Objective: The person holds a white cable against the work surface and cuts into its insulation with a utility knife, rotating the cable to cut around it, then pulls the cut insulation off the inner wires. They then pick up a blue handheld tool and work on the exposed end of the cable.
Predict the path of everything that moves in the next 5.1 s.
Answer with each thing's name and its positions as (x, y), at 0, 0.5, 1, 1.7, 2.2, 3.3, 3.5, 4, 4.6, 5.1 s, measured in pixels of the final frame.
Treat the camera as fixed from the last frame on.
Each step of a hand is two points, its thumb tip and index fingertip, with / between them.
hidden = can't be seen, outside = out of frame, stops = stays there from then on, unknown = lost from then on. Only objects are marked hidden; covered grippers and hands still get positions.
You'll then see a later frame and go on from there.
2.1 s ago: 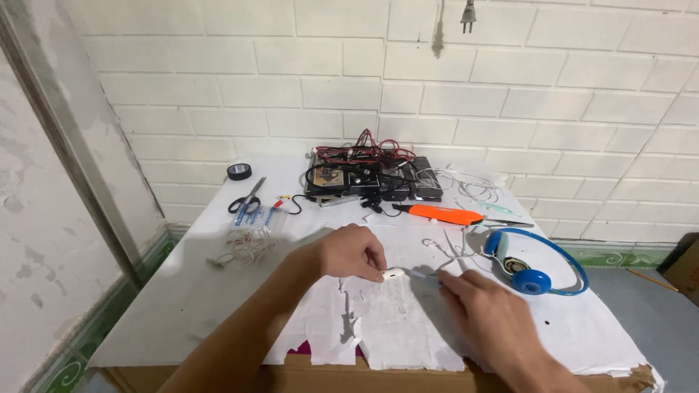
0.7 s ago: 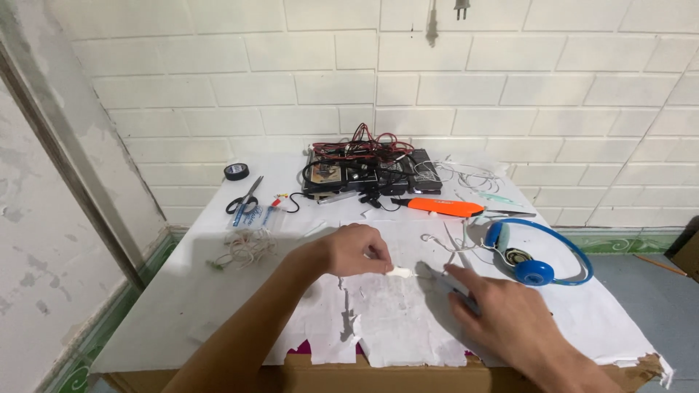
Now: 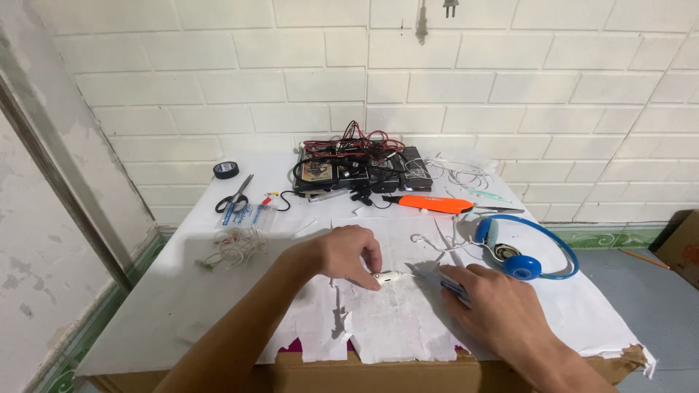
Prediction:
white cable with inline module: (388, 277) (390, 277) (387, 264) (380, 258) (381, 254) (395, 225) (405, 218) (395, 200) (386, 215) (385, 216)
slim light blue cutter: (450, 285) (427, 270) (426, 267) (420, 255) (386, 244) stops
orange and black utility knife: (430, 203) (430, 203) (430, 203) (430, 203) (420, 202) (440, 213) (450, 218) (443, 208) (441, 224) (439, 229)
left hand: (371, 289)/(370, 277) (375, 285)/(374, 278) (370, 277)/(374, 266) (370, 270)/(373, 247) (366, 261)/(372, 247) (388, 234)/(395, 213) (395, 223)/(392, 195) (390, 204)/(396, 204) (380, 223)/(380, 216) (380, 224)/(382, 216)
right hand: (448, 297)/(445, 270) (448, 289)/(433, 256) (435, 279)/(434, 266) (439, 270)/(438, 240) (432, 203)/(430, 188) (405, 240)/(421, 235) (413, 235)/(432, 236) (403, 214)/(430, 235) (436, 234)/(435, 218) (431, 241)/(430, 224)

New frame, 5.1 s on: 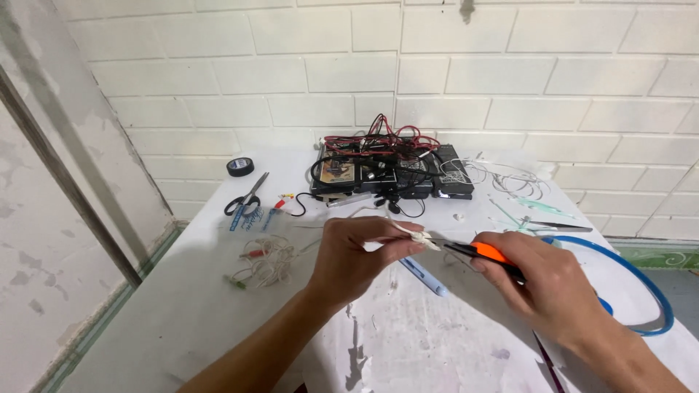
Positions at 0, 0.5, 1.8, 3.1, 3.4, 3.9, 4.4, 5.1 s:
right hand: (478, 268)/(477, 245) (480, 267)/(478, 243) (476, 263)/(473, 246) (480, 262)/(479, 235) (480, 262)/(478, 235) (477, 269)/(479, 252) (478, 267)/(483, 245) (475, 274)/(465, 283)

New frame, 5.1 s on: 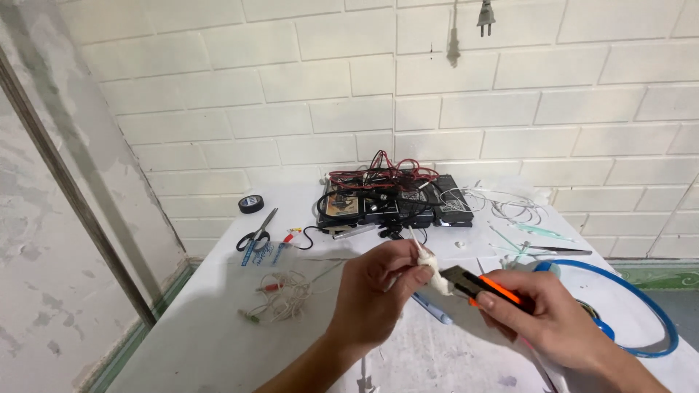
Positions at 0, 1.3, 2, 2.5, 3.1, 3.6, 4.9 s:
white cable with inline module: (433, 272) (427, 266) (419, 244) (411, 261) (409, 267) (406, 277) (408, 275)
orange and black utility knife: (491, 291) (490, 284) (468, 262) (455, 274) (460, 278) (448, 287) (455, 283)
left hand: (425, 277)/(425, 268) (423, 268)/(422, 255) (420, 247)/(418, 222) (415, 257)/(408, 238) (412, 259)/(406, 247) (405, 266)/(408, 261) (415, 279)/(406, 260)
right hand: (480, 302)/(471, 311) (474, 297)/(474, 293) (462, 262)/(461, 260) (448, 273)/(458, 273) (442, 280)/(449, 276) (445, 289)/(446, 289) (444, 286)/(453, 281)

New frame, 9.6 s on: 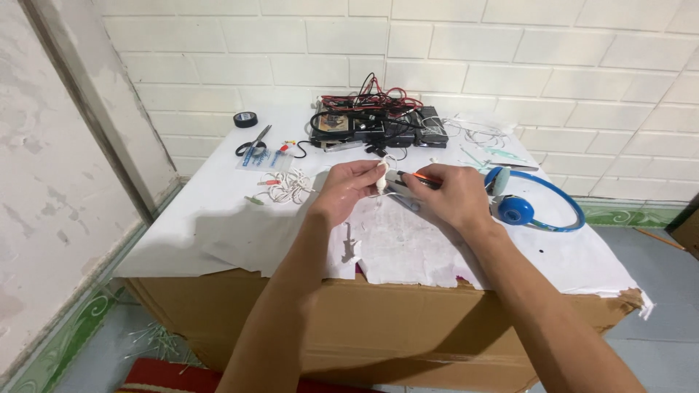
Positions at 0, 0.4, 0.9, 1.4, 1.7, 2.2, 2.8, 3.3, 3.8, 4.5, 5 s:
white cable with inline module: (381, 180) (382, 176) (383, 175) (381, 169) (380, 165) (380, 165) (383, 171) (380, 169) (380, 171) stops
left hand: (385, 168)/(385, 165) (384, 165)/(386, 164) (383, 163)/(387, 163) (379, 154)/(385, 155) (377, 149)/(382, 150) (377, 153)/(379, 150) (384, 160)/(382, 156) (379, 155)/(384, 157) (381, 157)/(383, 157) (385, 161)/(388, 160) (384, 159)/(391, 163)

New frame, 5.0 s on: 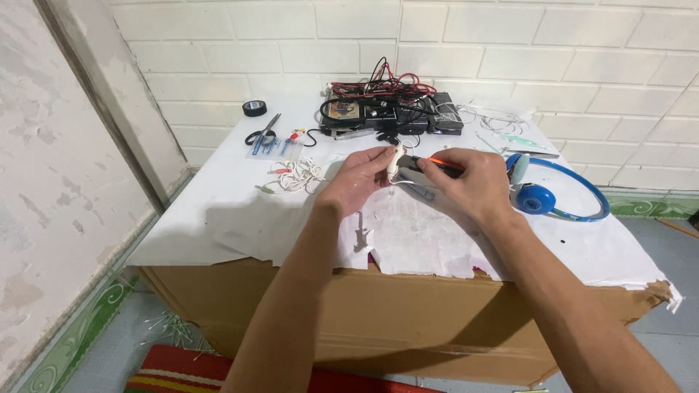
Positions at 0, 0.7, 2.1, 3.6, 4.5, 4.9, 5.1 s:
orange and black utility knife: (435, 164) (440, 162) (444, 157) (446, 154) (439, 161) stops
right hand: (423, 165)/(432, 161) (428, 162)/(438, 158) (430, 156)/(441, 154) (432, 152)/(440, 154) (427, 162)/(438, 159) stops

